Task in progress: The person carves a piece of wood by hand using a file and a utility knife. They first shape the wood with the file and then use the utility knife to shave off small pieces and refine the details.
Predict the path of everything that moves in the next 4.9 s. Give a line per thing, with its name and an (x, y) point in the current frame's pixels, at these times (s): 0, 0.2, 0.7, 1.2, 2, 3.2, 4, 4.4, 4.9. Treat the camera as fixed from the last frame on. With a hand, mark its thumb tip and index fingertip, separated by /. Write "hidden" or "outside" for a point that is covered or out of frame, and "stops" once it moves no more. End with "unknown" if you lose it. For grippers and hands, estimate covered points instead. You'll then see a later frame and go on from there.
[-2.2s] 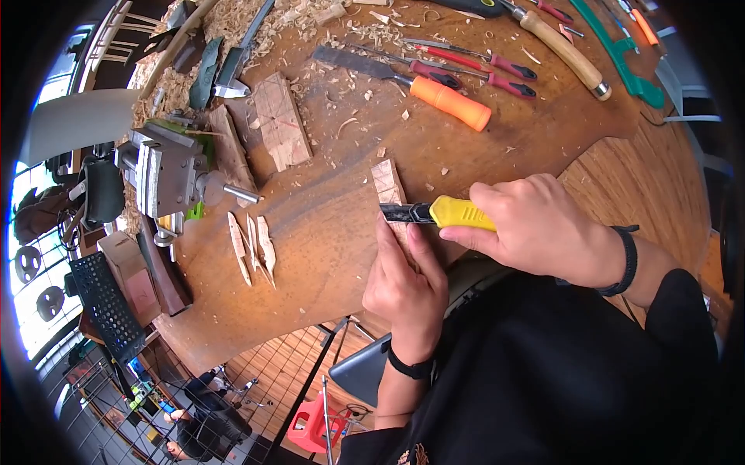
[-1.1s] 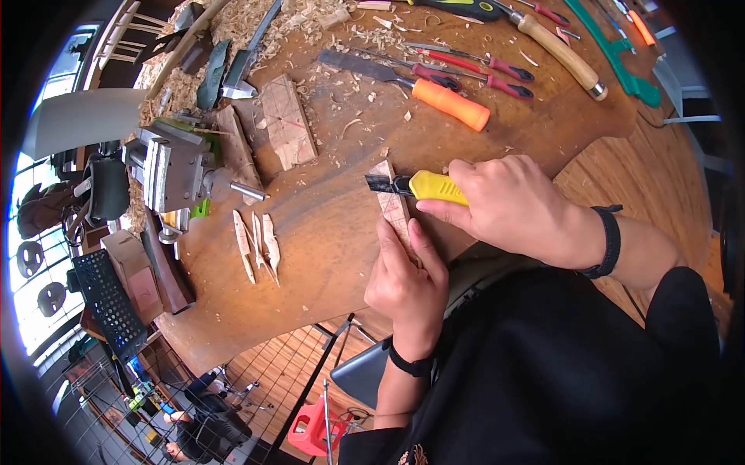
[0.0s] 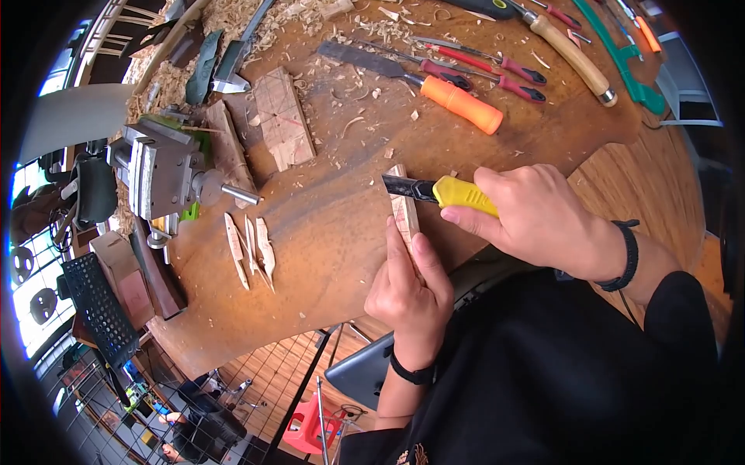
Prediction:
yellow utility knife: (461, 195) (462, 197) (436, 190) (446, 190) (464, 185) (452, 188) (424, 153) (465, 176) (448, 192)
right hand: (449, 217)/(493, 199) (451, 221)/(496, 201) (425, 210)/(473, 196) (432, 209)/(478, 194) (452, 204)/(495, 195) (439, 207)/(487, 193) (410, 172)/(459, 168) (451, 196)/(494, 191) (436, 214)/(484, 198)

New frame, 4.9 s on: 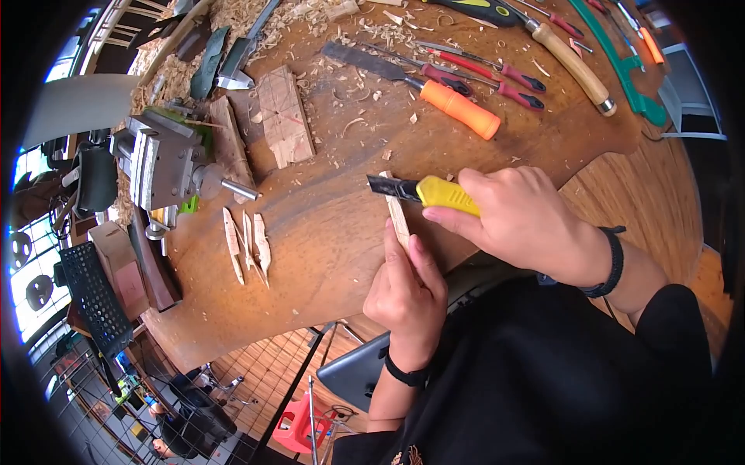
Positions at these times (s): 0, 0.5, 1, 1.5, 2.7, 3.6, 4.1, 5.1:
small flat wood piece with pencil marks: (399, 221) (389, 226) (397, 228) (398, 229) (386, 224) (294, 208) (299, 203) (323, 216)
yellow utility knife: (443, 195) (412, 178) (435, 206) (434, 209) (424, 205) (442, 141) (455, 147) (461, 149)
left hand: (412, 237)/(386, 217) (398, 242)/(396, 238) (415, 237)/(375, 224) (414, 237)/(373, 214) (406, 229)/(360, 209) (314, 236)/(302, 197) (342, 230)/(308, 194) (344, 236)/(334, 195)
right hand: (431, 216)/(479, 202) (399, 197)/(447, 190) (422, 227)/(471, 212) (423, 233)/(469, 209) (412, 228)/(459, 207) (444, 173)/(464, 189) (465, 167)/(469, 191) (466, 165)/(472, 192)

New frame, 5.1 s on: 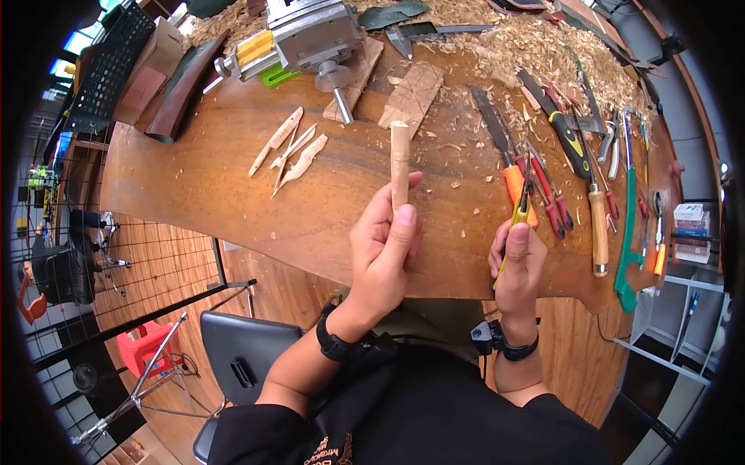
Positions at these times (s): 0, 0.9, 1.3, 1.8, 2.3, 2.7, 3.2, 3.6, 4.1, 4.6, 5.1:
small flat wood piece with pencil marks: (400, 180) (403, 215) (417, 236) (422, 231) (417, 228) (414, 226) (418, 228) (415, 227) (418, 233) (419, 232) (412, 227)
yellow utility knife: (519, 216) (504, 224) (468, 260) (465, 268) (462, 261) (450, 245) (460, 236) (464, 260) (472, 220) (469, 210) (464, 229)
left hand: (410, 204)/(414, 175) (403, 240)/(397, 213) (421, 249)/(412, 221) (421, 251)/(411, 221) (421, 244)/(414, 216) (422, 241)/(414, 222) (421, 240)/(417, 223) (420, 238)/(417, 224) (422, 241)/(417, 227) (424, 240)/(420, 234) (417, 234)/(414, 231)
right hand: (523, 225)/(497, 250) (491, 229)/(492, 238) (458, 271)/(475, 256) (449, 279)/(485, 278) (447, 272)/(487, 275) (438, 257)/(478, 265) (446, 250)/(483, 261) (452, 268)/(485, 277) (459, 227)/(489, 241) (453, 221)/(484, 239) unknown

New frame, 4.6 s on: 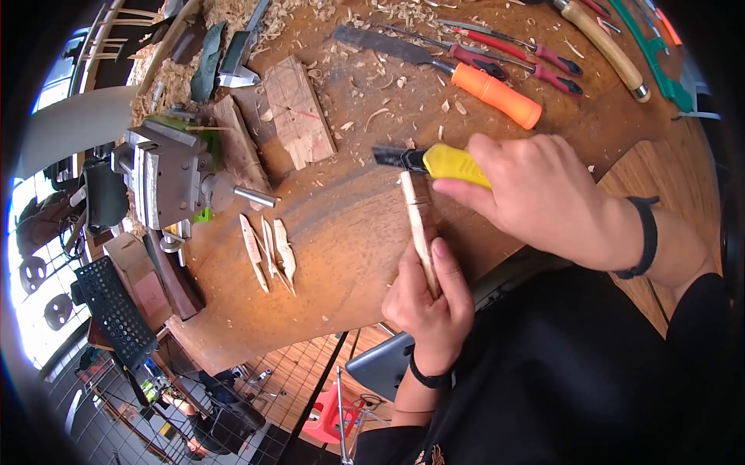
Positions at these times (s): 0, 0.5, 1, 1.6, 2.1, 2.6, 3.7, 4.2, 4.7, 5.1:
small flat wood piece with pencil marks: (423, 231) (412, 234) (410, 235) (410, 230) (405, 230) (402, 228) (398, 224) (397, 224) (410, 224) (412, 223)
yellow utility knife: (452, 165) (463, 192) (473, 219) (445, 163) (467, 208) (453, 186) (438, 203) (451, 174) (458, 200) (444, 195)
left hand: (432, 239)/(427, 230) (420, 240)/(418, 232) (419, 243)/(416, 234) (416, 238)/(418, 229) (411, 238)/(420, 233) (405, 238)/(415, 230) (399, 240)/(419, 236) (402, 235)/(421, 233) (423, 235)/(428, 244) (428, 232)/(429, 248)

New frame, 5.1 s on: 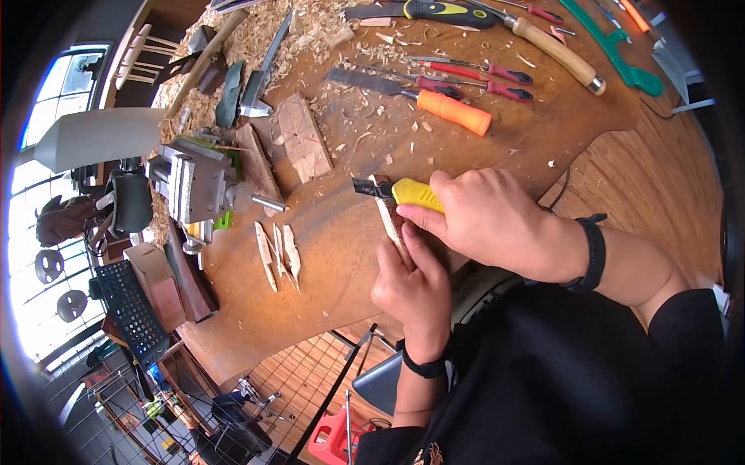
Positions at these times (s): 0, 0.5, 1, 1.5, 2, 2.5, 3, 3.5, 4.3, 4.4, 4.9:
small flat wood piece with pencil marks: (392, 221) (395, 223) (369, 235) (356, 249) (355, 247) (359, 245) (373, 235) (391, 220) (394, 217) (395, 219) (402, 221)
yellow utility knife: (416, 195) (411, 173) (427, 180) (429, 186) (429, 187) (430, 188) (447, 206) (443, 225) (447, 215) (457, 215) (454, 205)
left hand: (404, 226)/(409, 242) (409, 228)/(414, 249) (369, 262)/(394, 258) (350, 279)/(387, 269) (350, 282)/(385, 267) (350, 282)/(384, 259) (383, 248)/(380, 236) (401, 235)/(387, 226) (402, 230)/(393, 222) (402, 230)/(394, 223) (417, 229)/(393, 217)
right hand: (407, 214)/(449, 201) (401, 193)/(443, 182) (411, 201)/(454, 191) (413, 206)/(453, 189) (413, 207)/(453, 190) (415, 210)/(454, 191) (431, 230)/(467, 207) (436, 249)/(476, 221) (440, 238)/(478, 210) (447, 236)/(486, 211) (444, 219)/(487, 200)

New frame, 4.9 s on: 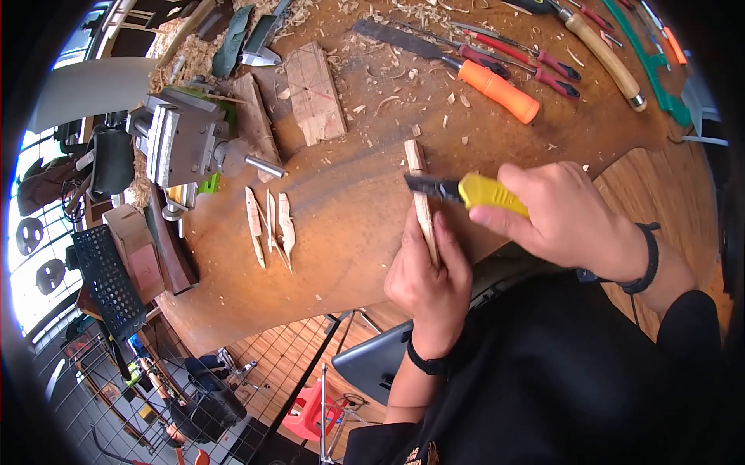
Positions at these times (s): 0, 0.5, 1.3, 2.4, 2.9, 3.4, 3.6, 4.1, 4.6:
small flat wood piece with pencil marks: (424, 205) (429, 198) (431, 198) (433, 195) (428, 190) (434, 196) (427, 196) (423, 192) (418, 195)
yellow utility knife: (487, 195) (478, 199) (492, 193) (486, 184) (468, 166) (466, 138) (477, 149) (486, 191) (490, 190)
left hand: (440, 216)/(414, 198) (442, 214)/(419, 197) (443, 208)/(416, 191) (447, 215)/(414, 193) (444, 221)/(406, 197) (448, 222)/(415, 204) (444, 221)/(411, 204) (442, 217)/(418, 207) (437, 216)/(422, 214)
right hand: (477, 210)/(521, 196) (470, 223)/(513, 201) (481, 216)/(524, 196) (474, 206)/(518, 185) (450, 196)/(498, 176) (455, 160)/(503, 153) (456, 170)/(502, 161) (466, 223)/(510, 197) (466, 219)/(511, 196)

